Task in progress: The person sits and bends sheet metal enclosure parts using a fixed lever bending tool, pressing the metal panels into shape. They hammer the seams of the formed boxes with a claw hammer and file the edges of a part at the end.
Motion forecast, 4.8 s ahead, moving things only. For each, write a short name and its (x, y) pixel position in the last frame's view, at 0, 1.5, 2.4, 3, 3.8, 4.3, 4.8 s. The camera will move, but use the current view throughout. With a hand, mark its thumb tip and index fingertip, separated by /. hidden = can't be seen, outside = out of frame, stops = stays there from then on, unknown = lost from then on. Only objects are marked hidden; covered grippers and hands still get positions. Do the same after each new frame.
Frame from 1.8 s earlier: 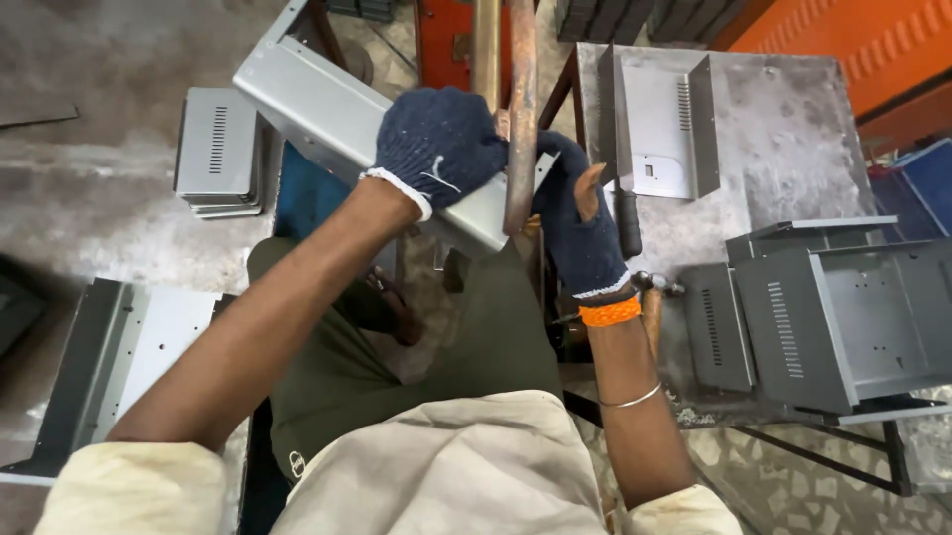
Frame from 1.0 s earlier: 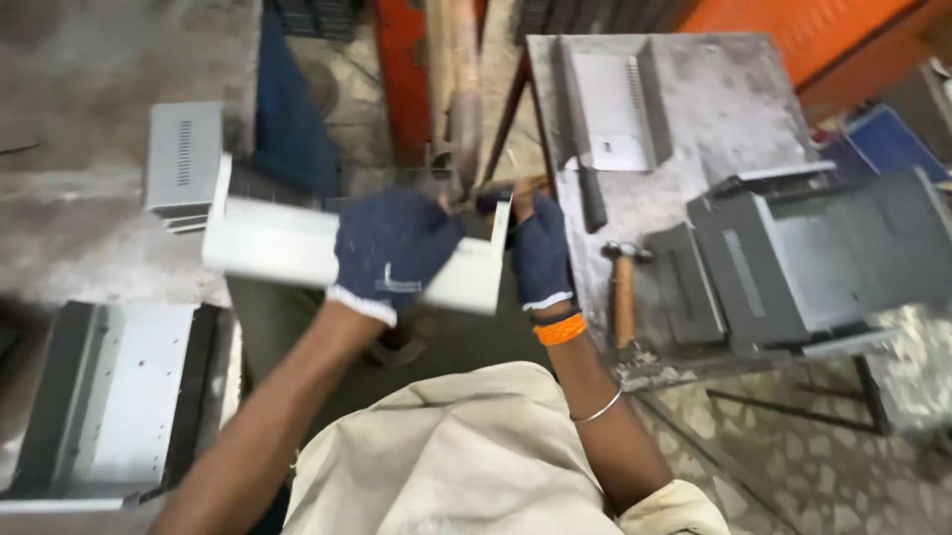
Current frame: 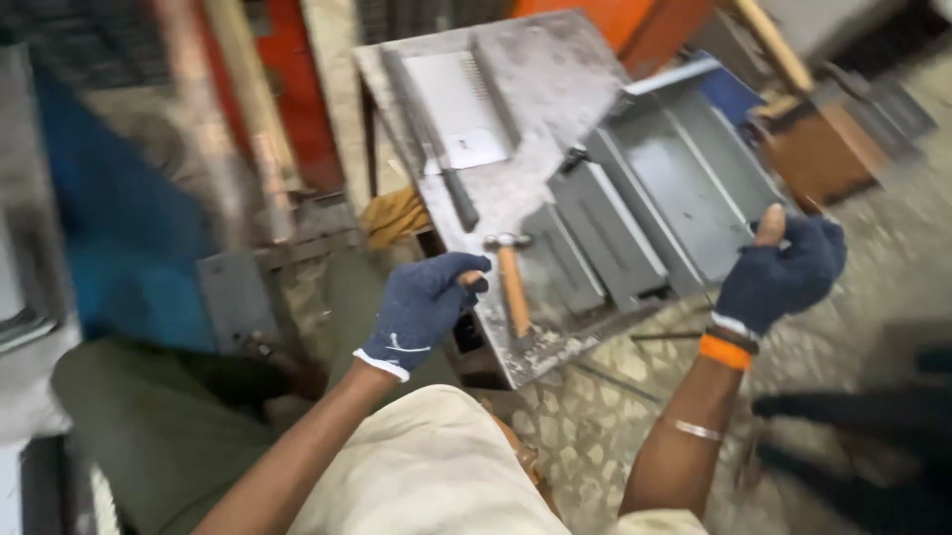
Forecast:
grey sheet metal enclosure: (696, 175) hidden hidden hidden (635, 201) stops
grey sheet metal enclosure body: (33, 487) outside outside (395, 93) (154, 246) (120, 250) (101, 171)
vented metal end panel: hidden outside outside (217, 366) (284, 282) (264, 253) (247, 216)
left hand: (478, 278)/(487, 271) outside outside/(0, 323) (189, 364)/(233, 330) (245, 283)/(300, 278) (249, 247)/(283, 246) (341, 292)/(222, 206)
right hand: (765, 203)/(755, 229) (177, 284)/(202, 241) (149, 347)/(189, 294) (504, 170)/(514, 116) (363, 274)/(371, 262) (379, 274)/(377, 257) (355, 201)/(368, 192)

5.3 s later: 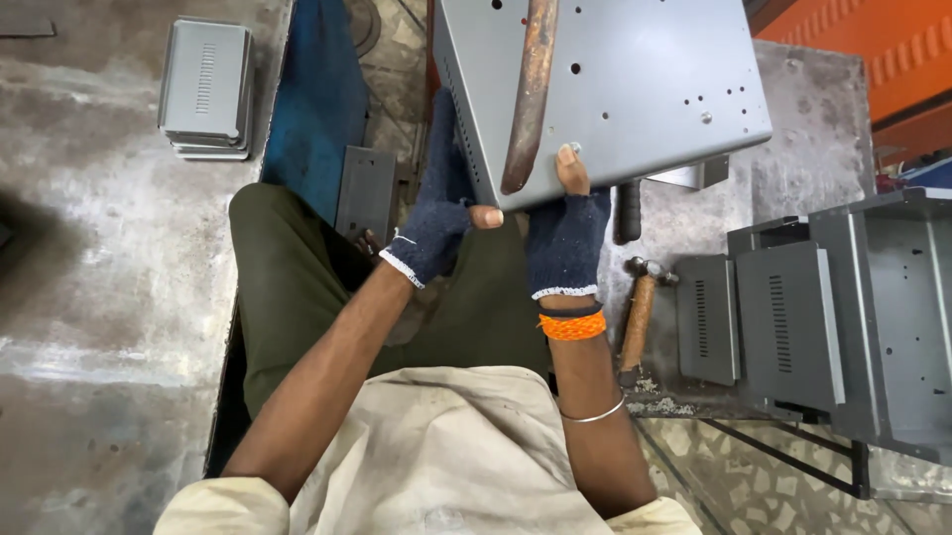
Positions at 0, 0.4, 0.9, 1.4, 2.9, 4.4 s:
grey sheet metal enclosure body: (602, 82) (598, 85) (603, 76) (621, 98) (615, 100) (579, 72)
vented metal end panel: (458, 119) (454, 123) (455, 120) hidden (556, 237) hidden
left hand: (503, 226)/(450, 95) (505, 223)/(443, 92) (504, 221)/(445, 93) (442, 146)/(430, 96) (479, 164)/(501, 141) (473, 195)/(456, 127)
right hand: (571, 162)/(558, 151) (571, 156)/(552, 151) (566, 161)/(560, 151) (590, 175)/(606, 163) (664, 185)/(665, 162) (644, 138)/(626, 142)

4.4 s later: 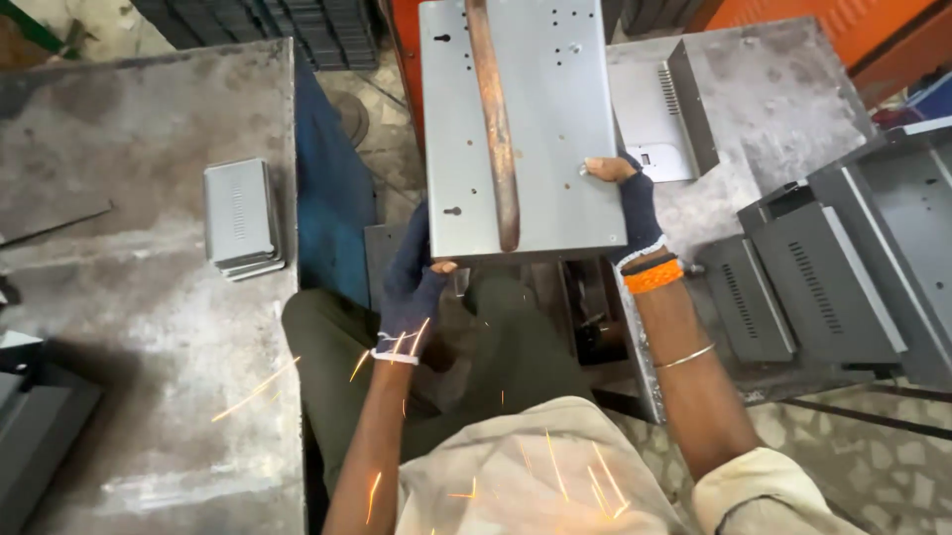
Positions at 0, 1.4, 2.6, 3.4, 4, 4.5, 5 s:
grey sheet metal enclosure body: (521, 126) (521, 261) (603, 205) (596, 175) (588, 192) (608, 245) (531, 309)
vented metal end panel: hidden (465, 256) (476, 240) (469, 209) (472, 227) (469, 272) (530, 293)
wooden-handled hammer: (650, 311) (650, 311) (650, 311) (650, 311) (650, 311) (650, 311) (649, 342)
left hand: (457, 256)/(426, 204) (493, 209)/(456, 180) (501, 263)/(471, 187) (486, 220)/(460, 152) (442, 179)/(478, 160) (406, 226)/(476, 190) (405, 275)/(441, 277)
right hand: (602, 159)/(587, 167) (530, 197)/(535, 203) (547, 176)/(578, 204) (544, 146)/(562, 165) (543, 163)/(564, 182) (529, 229)/(562, 256) (631, 247)/(635, 289)

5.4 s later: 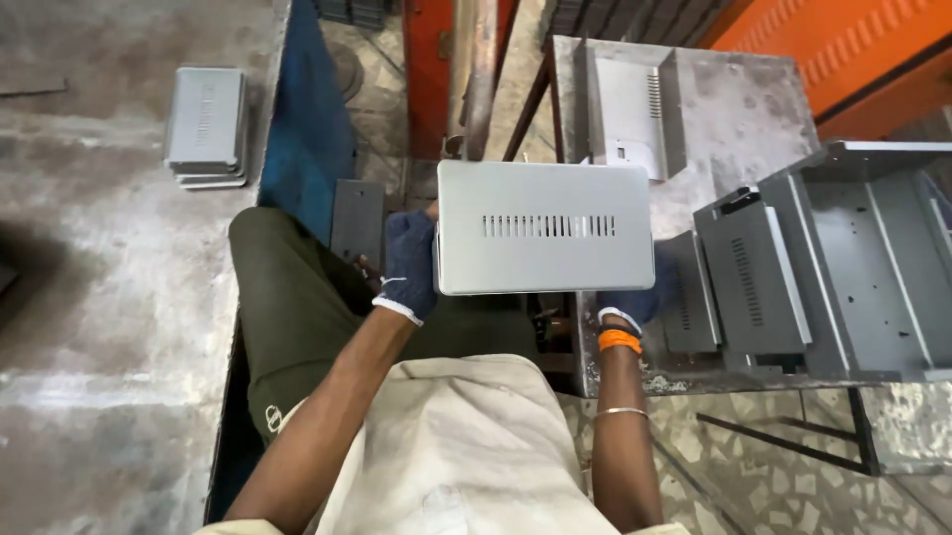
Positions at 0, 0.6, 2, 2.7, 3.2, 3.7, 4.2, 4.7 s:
grey sheet metal enclosure body: (538, 238) (545, 230) (422, 226) (376, 108) (381, 106) stops
vented metal end panel: (546, 226) (567, 209) (533, 231) (515, 175) hidden hidden hidden hidden
wooden-handled hammer: (595, 328) (592, 354) (618, 268) (621, 282) stops
left hand: (437, 202)/(437, 228) (461, 215)/(457, 247) (456, 194)/(446, 235) (458, 117)/(442, 110) (462, 115)/(444, 112) (462, 111)/(449, 106) (460, 111)/(445, 112) (464, 115)/(453, 108)
right hand: (620, 246)/(628, 263) (566, 327)/(582, 341) (614, 276)/(619, 254) (493, 193)/(514, 128) (494, 187)/(519, 128) (499, 197)/(521, 134) stops

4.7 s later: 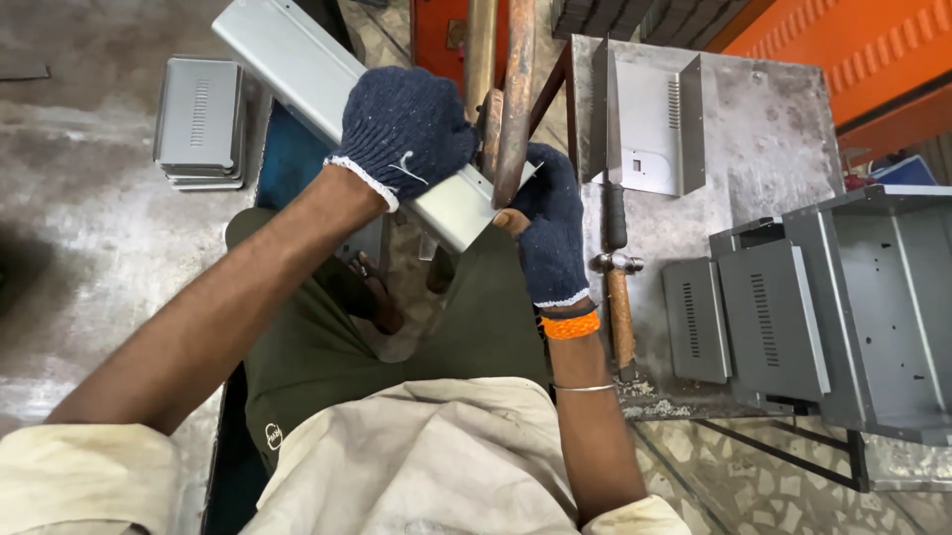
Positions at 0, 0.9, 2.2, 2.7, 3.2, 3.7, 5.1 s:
grey sheet metal enclosure body: (372, 122) (372, 136) (409, 130) (383, 235) (427, 280) (425, 271) (543, 269)
vented metal end panel: hidden hidden hidden (524, 260) (552, 286) (546, 258) (573, 238)
wooden-handled hammer: (619, 303) (619, 303) (619, 303) (619, 303) (628, 284) (596, 381) (529, 435)
left hand: (459, 129)/(447, 120) (467, 157)/(447, 150) (489, 145)/(468, 139) (478, 218)/(451, 242) (488, 252)/(475, 294) (495, 240)/(478, 274) (471, 248)/(465, 293)
right hand: (495, 219)/(519, 155) (493, 238)/(518, 174) (570, 183)/(544, 162) (552, 282)/(539, 199) (617, 298)/(638, 299) (597, 378)/(594, 368) (508, 422)/(540, 395)

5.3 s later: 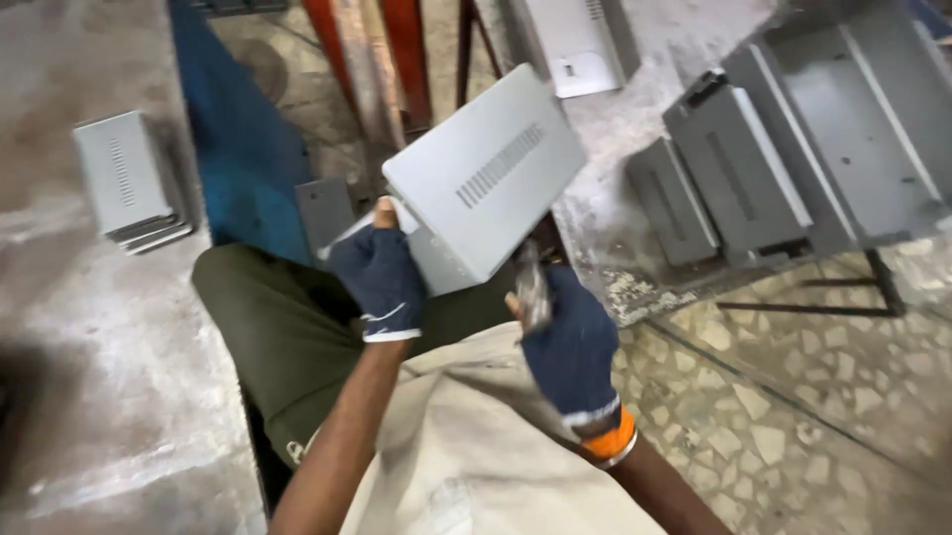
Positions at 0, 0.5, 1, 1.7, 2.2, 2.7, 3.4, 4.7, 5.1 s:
grey sheet metal enclosure: (840, 126) (840, 126) (840, 126) (840, 126) (840, 126) (868, 155) (830, 60) (900, 10) (900, 10)
grey sheet metal enclosure body: (454, 215) (406, 254) (657, 288) (950, 103) (862, 106) (858, 120) outside outside outside
vented metal end panel: (488, 172) (517, 228) (824, 394) (790, 125) (776, 129) (756, 138) outside outside outside
wooden-handled hammer: (533, 297) (595, 205) (601, 213) (608, 222) stops
black-handled flat file: (549, 71) (549, 71) (549, 71) (549, 71) (549, 71) (549, 71) (549, 71) (497, 90) (427, 163)
grey sheet metal enclosure: (739, 171) (739, 171) (739, 171) (739, 171) (739, 171) (724, 168) (736, 60) (773, 41) (773, 41)
grey sheet metal enclosure: (669, 204) (669, 204) (669, 204) (669, 204) (669, 204) (677, 187) (693, 102) (706, 97) (706, 97)
grey sheet metal enclosure: (697, 102) (697, 102) (697, 102) (697, 102) (697, 102) (762, 240) (777, 140) (821, 122) (821, 122)
left hand: (390, 201)/(401, 257) (436, 231)/(428, 286) (730, 410)/(744, 338) (603, 218)/(612, 196) (643, 198)/(619, 190) (667, 169)/(664, 171) (651, 106)/(642, 115) (321, 52)/(323, 41) (371, 41)/(379, 21)
right hand: (513, 291)/(537, 280) (582, 197)/(591, 190) outside/(946, 268) (857, 105)/(881, 89) (776, 283)/(803, 275) (649, 248)/(708, 261) (677, 147)/(742, 154) (502, 171)/(501, 146) (446, 253)/(444, 223)

